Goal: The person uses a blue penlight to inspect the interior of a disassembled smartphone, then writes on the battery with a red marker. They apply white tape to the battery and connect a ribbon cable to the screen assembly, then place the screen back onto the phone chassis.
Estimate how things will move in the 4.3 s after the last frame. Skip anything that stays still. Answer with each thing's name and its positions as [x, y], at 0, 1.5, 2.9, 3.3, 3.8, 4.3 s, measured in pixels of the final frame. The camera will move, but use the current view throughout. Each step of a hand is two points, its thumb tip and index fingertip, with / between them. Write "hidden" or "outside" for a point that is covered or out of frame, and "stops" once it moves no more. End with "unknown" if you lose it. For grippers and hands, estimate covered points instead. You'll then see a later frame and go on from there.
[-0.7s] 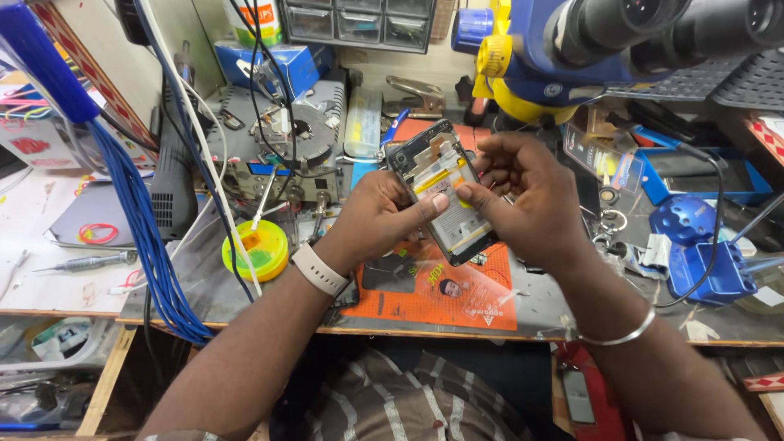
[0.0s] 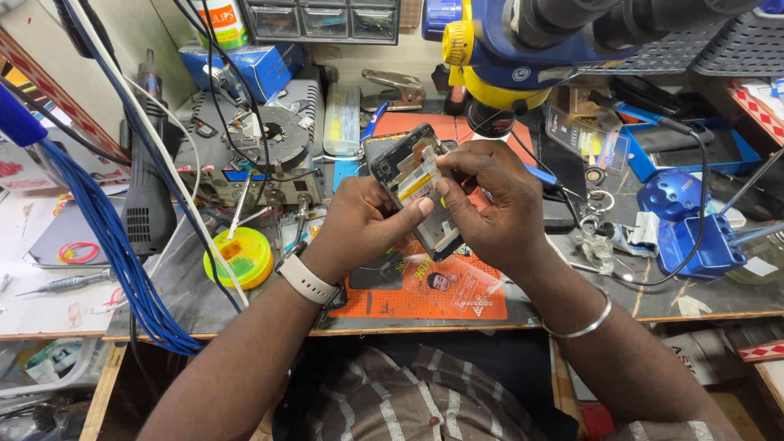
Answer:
disassembled smartphone chassis: [420, 191] [438, 211] stops
left hand: [429, 208]/[426, 211] [440, 231]/[440, 222] stops
right hand: [441, 185]/[443, 161] [457, 198]/[445, 181] [459, 194]/[440, 183] [459, 198]/[438, 179] [457, 195]/[439, 182] [455, 202]/[436, 182]

